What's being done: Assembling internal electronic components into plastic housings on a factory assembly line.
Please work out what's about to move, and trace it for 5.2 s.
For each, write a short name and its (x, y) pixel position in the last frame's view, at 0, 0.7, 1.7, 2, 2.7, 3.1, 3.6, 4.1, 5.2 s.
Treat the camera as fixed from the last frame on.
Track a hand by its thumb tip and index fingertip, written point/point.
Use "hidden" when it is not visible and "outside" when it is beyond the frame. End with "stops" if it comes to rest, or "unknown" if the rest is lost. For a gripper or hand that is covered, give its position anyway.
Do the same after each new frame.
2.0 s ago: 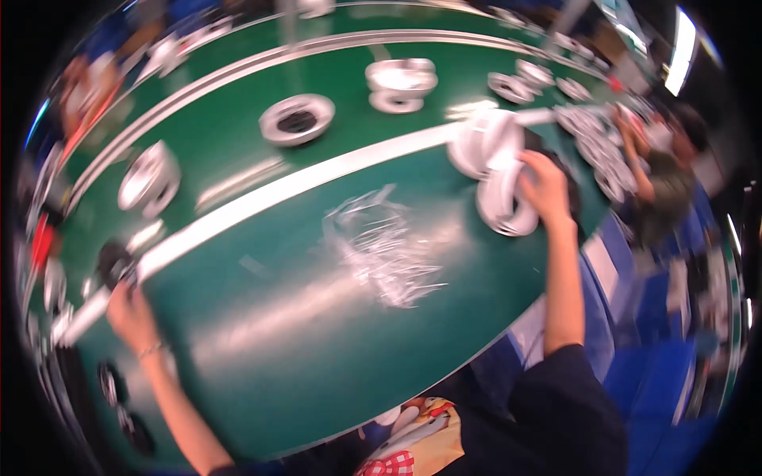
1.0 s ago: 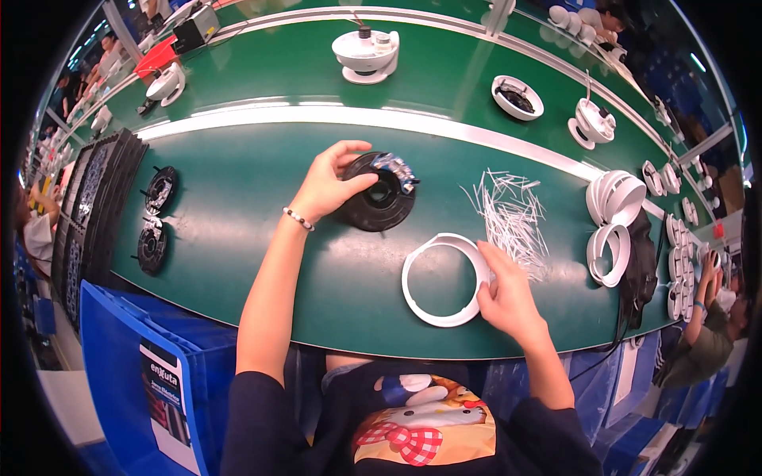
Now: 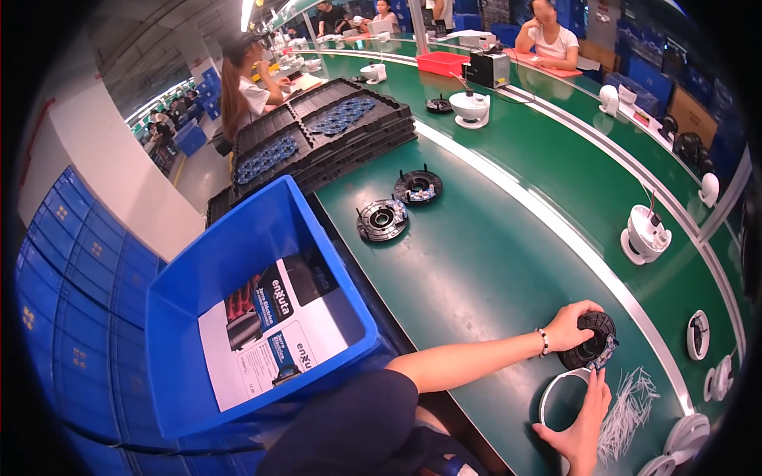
black disc with circuit board: (588, 342) (590, 367) (587, 385) (583, 387) (590, 392) (588, 399) (577, 375) (559, 355) (645, 279)
white plastic housing ring: (571, 406) (577, 366) (591, 393) (595, 398) (589, 399) (588, 404) (573, 378) (557, 357) (643, 281)
left hand: (591, 331)/(601, 309) (588, 356)/(604, 346) (602, 345)/(616, 367) (599, 352)/(613, 367) (603, 342)/(618, 374) (603, 352)/(614, 376) (591, 344)/(606, 353) (584, 314)/(591, 336) (582, 287)/(586, 279)
right hand: (539, 431)/(598, 373) (570, 388)/(641, 362) (573, 400)/(637, 376) (584, 410)/(641, 376) (564, 406)/(634, 372) (560, 409)/(628, 372) (557, 382)/(624, 359) (577, 389)/(583, 371) (642, 300)/(642, 277)

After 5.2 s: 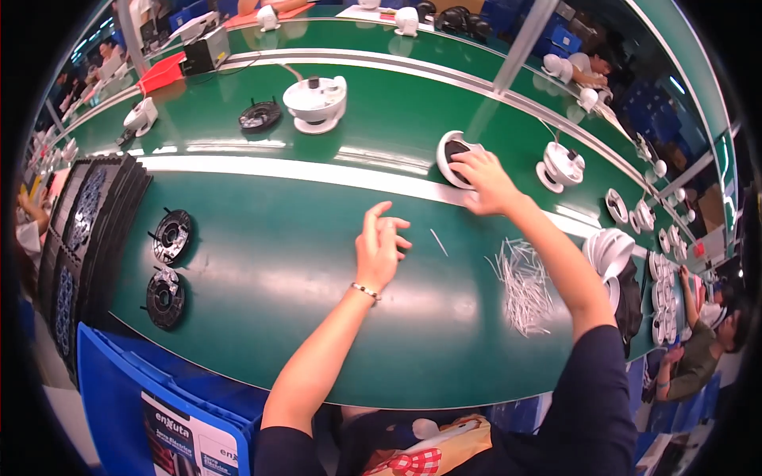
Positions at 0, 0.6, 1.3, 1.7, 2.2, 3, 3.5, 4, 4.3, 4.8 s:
black disc with circuit board: (461, 157) (605, 219) stops
white plastic housing ring: (460, 159) (604, 219) stops
black disc with circuit board: (260, 115) (281, 118) (245, 203) (251, 199) (244, 223) (298, 260) (300, 262) (413, 281) (451, 263) (441, 261)
left hand: (392, 218)/(393, 205) (427, 236)/(423, 232) (437, 262)/(430, 269) (429, 252)/(415, 271) (424, 245)/(427, 235) unknown
right hand: (470, 184)/(456, 164) (287, 134)/(273, 115) (264, 239)/(242, 227) (263, 241)/(242, 224) (268, 234)/(245, 224) (307, 257)/(293, 238) (309, 262)/(294, 242) (402, 302)/(391, 278) (426, 302)/(414, 285) (605, 295)/(601, 287)

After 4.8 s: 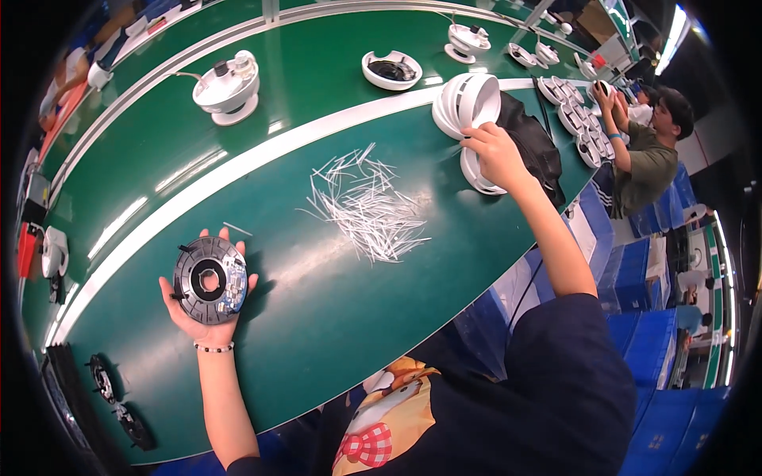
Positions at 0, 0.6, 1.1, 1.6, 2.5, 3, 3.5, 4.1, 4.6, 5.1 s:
black disc with circuit board: (210, 280) (254, 236) (245, 216) (285, 210) (269, 240) (271, 247) (273, 245) (275, 248) (242, 236) (286, 89)
white plastic housing ring: (488, 163) (317, 257) (302, 263) (256, 228) (246, 248) (274, 191) (261, 252) (268, 254) (242, 235) (282, 91)
left hand: (163, 277)/(207, 229) (169, 267)/(194, 233) (175, 275)/(168, 238) (172, 274)/(209, 235) (158, 270)/(184, 240) (172, 273)/(206, 240) (177, 268)/(196, 242) (175, 277)/(200, 250) (156, 270)/(194, 238) (169, 257)/(207, 233)
right hand: (480, 150)/(469, 144) (315, 228)/(297, 211) (313, 320)/(250, 258) (231, 311)/(215, 196) (234, 327)/(177, 225) (232, 288)/(201, 171) (241, 327)/(186, 251) (249, 321)/(192, 249) (232, 271)/(204, 278) (236, 136)/(205, 100)

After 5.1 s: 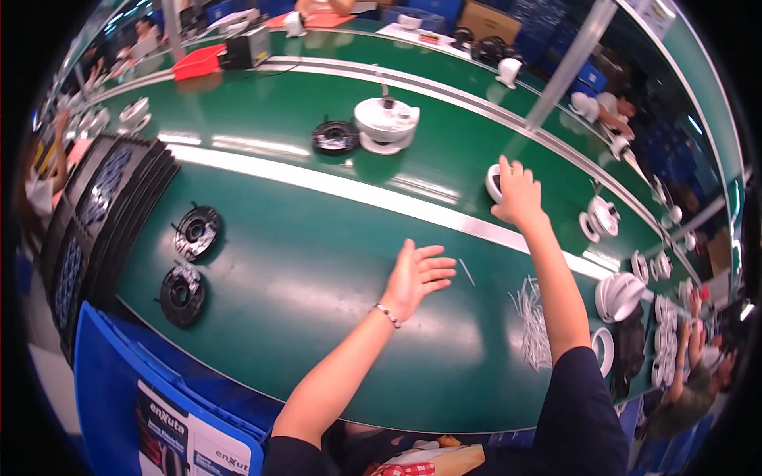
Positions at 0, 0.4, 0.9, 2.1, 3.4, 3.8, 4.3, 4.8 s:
black disc with circuit board: (501, 183) (534, 197) stops
white plastic housing ring: (500, 183) (534, 197) stops
black disc with circuit board: (336, 137) (339, 139) (406, 242) (438, 280) (427, 262) (415, 265) (472, 309) (494, 315)
white plastic housing ring: (601, 352) hidden hidden (593, 359) (486, 343) (463, 334) (488, 298) (496, 298)
left hand: (407, 235)/(442, 249) (433, 249)/(450, 249) (364, 228)/(427, 215) (402, 242)/(438, 240) (407, 232)/(430, 226) (387, 233)/(410, 228) (426, 276)/(459, 264) (458, 307)/(483, 290)
right hand: (501, 205)/(505, 161) (347, 156)/(338, 144) (435, 268)/(411, 242) (605, 342)/(609, 343) (461, 382)/(491, 310) (452, 374)/(487, 303) (483, 337)/(520, 278) (492, 333)/(522, 281)

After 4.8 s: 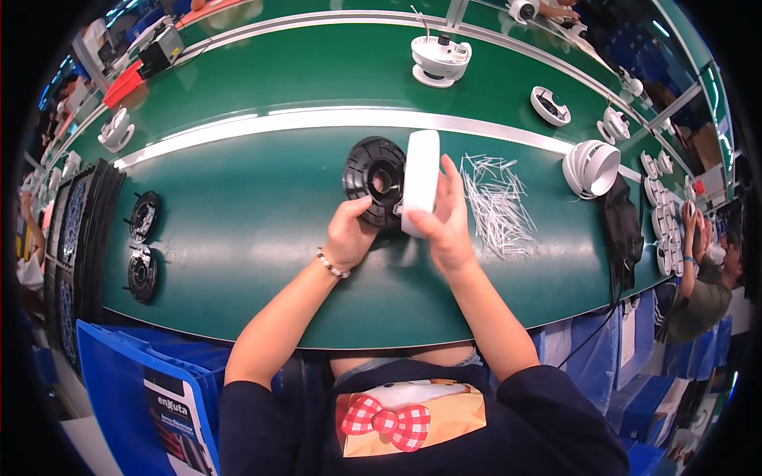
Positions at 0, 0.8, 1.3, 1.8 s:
black disc with circuit board: (379, 182) (377, 203) (385, 209) (382, 208)
white plastic housing ring: (421, 183) (393, 205) (383, 211) (382, 209)
left hand: (358, 193)/(387, 171) (339, 163)/(390, 161) (335, 162)/(400, 169) (355, 182)/(394, 174)
right hand: (403, 213)/(444, 157) (373, 266)/(439, 155) (373, 260)/(426, 160) (369, 255)/(420, 161)

